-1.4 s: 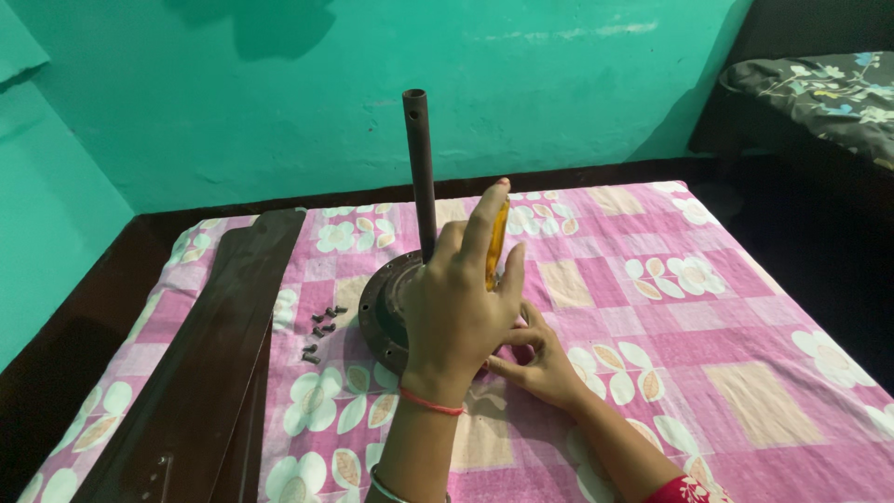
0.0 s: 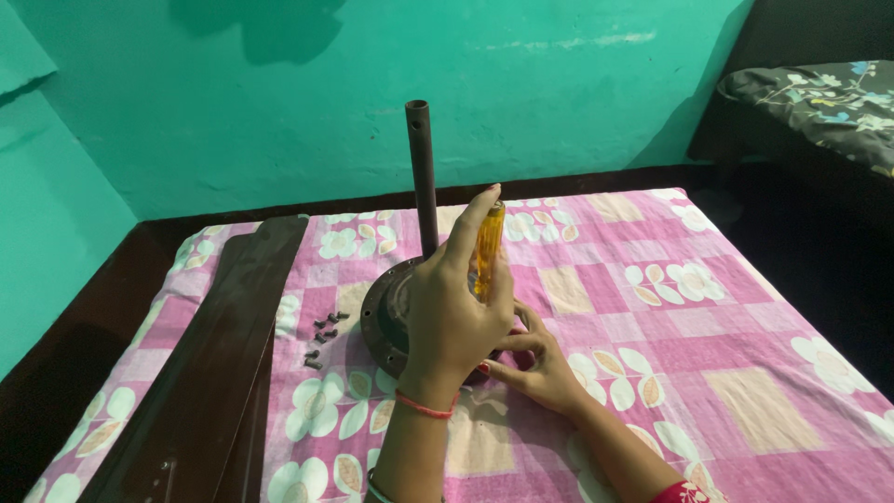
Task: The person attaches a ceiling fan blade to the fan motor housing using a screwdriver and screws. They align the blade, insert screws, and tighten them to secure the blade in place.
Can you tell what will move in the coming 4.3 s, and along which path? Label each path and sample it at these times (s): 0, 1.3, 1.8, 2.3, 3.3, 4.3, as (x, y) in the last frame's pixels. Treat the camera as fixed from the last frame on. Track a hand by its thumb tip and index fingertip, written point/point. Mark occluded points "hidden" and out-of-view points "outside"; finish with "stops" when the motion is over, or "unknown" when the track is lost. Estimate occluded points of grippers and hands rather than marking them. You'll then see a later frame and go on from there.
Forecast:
yellow-handled screwdriver: (485, 274) (488, 269) (487, 270) (485, 271) (481, 273) (469, 419)
small dark screw: hidden (480, 354) (480, 353) (479, 353) (476, 353) (490, 338)
left hand: (504, 250)/(494, 189) (513, 248)/(494, 192) (513, 251)/(492, 199) (510, 250)/(493, 200) (517, 256)/(494, 198) (455, 435)/(431, 418)
right hand: (485, 369)/(480, 346) (485, 369)/(480, 349) (485, 370)/(479, 350) (486, 370)/(481, 350) (485, 370)/(480, 350) (503, 345)/(488, 338)

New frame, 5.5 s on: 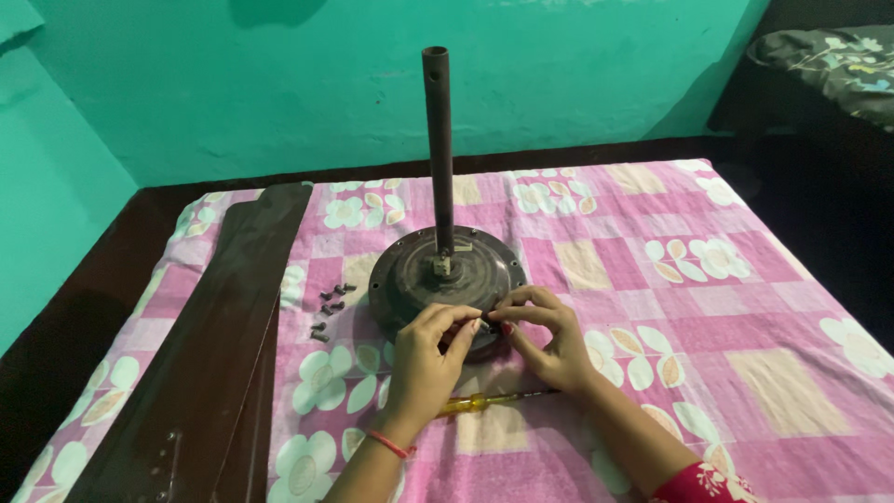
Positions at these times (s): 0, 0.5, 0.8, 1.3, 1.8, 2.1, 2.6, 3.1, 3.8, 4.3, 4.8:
small dark screw: (485, 317) (446, 310) (360, 289) (297, 320) (300, 329) stops
left hand: (474, 323)/(476, 312) (439, 312)/(441, 303) (339, 292)/(340, 284) (280, 329)/(283, 325) (371, 302)/(370, 292) (488, 353)/(481, 324) (496, 356)/(492, 333) (429, 316)/(429, 310) (284, 320)/(284, 321) (277, 321)/(276, 327) (271, 300)/(275, 304)
right hand: (509, 331)/(495, 316) (493, 334)/(478, 316) (398, 322)/(385, 310) (311, 336)/(301, 329) (401, 312)/(386, 305) (521, 300)/(505, 269) (523, 296)/(516, 266) (509, 311)/(496, 276) (340, 356)/(333, 325) (334, 357)/(337, 325) (339, 352)/(329, 325)

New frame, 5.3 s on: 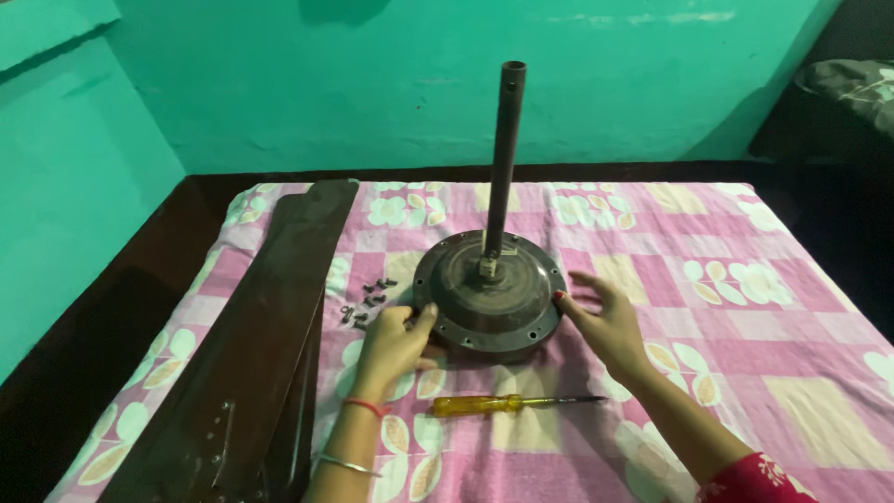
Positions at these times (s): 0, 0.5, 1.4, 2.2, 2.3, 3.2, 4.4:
yellow-handled screwdriver: (513, 404) (513, 404) (513, 404) (513, 404) (513, 404) (513, 404) (495, 333)
dark fan motor housing with rod: (490, 279) (495, 280) (496, 276) (498, 277) (498, 277) (497, 280) (511, 283)
left hand: (434, 308)/(433, 329) (437, 312)/(442, 309) (446, 300)/(422, 278) (447, 315)/(427, 292) (445, 312)/(427, 290) (437, 306)/(431, 290) (492, 324)/(495, 307)
right hand: (561, 296)/(563, 276) (572, 307)/(557, 313) (566, 307)/(557, 321) (577, 302)/(561, 308) (575, 304)/(559, 310) (569, 307)/(557, 324) (569, 322)/(577, 327)

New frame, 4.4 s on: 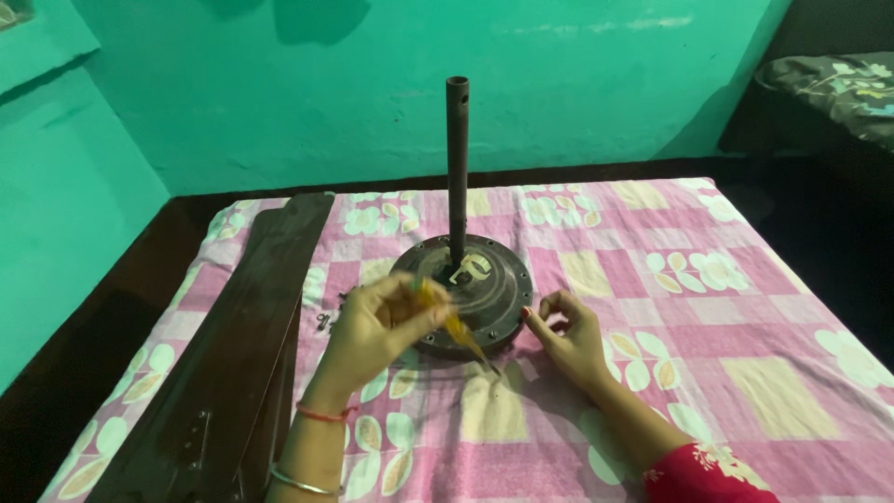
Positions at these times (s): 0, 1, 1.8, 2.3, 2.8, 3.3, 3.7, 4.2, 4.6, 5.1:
yellow-handled screwdriver: (455, 327) (499, 244) (496, 247) (496, 247) (493, 247) (503, 246) (510, 245) (519, 246) (516, 246) (511, 246)
left hand: (443, 315)/(445, 299) (518, 240)/(511, 166) (518, 238)/(504, 169) (517, 237)/(505, 166) (511, 239)/(499, 169) (517, 238)/(512, 168) (526, 236)/(518, 176) (546, 238)/(538, 173) (537, 237)/(536, 166) (535, 235)/(533, 163)
right hand: (527, 313)/(536, 317) (510, 342)/(497, 323) (510, 343)/(498, 325) (511, 343)/(498, 324) (510, 344)/(498, 325) (507, 351)/(497, 326) stops

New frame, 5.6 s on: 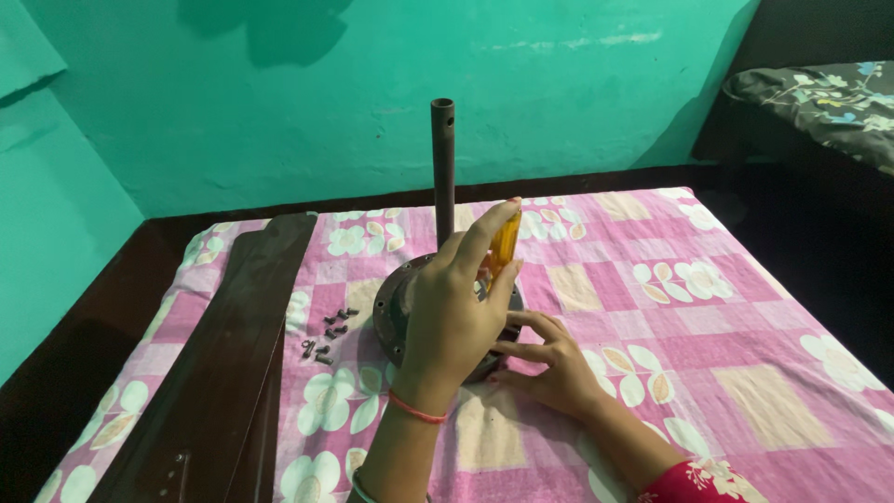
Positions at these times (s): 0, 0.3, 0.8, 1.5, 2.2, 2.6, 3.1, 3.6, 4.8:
left hand: (519, 265)/(512, 201) (516, 260)/(508, 197) (519, 262)/(508, 200) (521, 266)/(510, 201) (511, 255)/(500, 185) (514, 256)/(500, 194) (516, 259)/(499, 198) (521, 261)/(513, 198) (525, 261)/(518, 193)
right hand: (499, 379)/(492, 346) (506, 364)/(500, 344) (500, 367)/(498, 343) (510, 339)/(506, 346) (501, 348)/(505, 335) (500, 347)/(506, 337) (509, 341)/(506, 340) (509, 341)/(507, 339) (500, 347)/(504, 339)

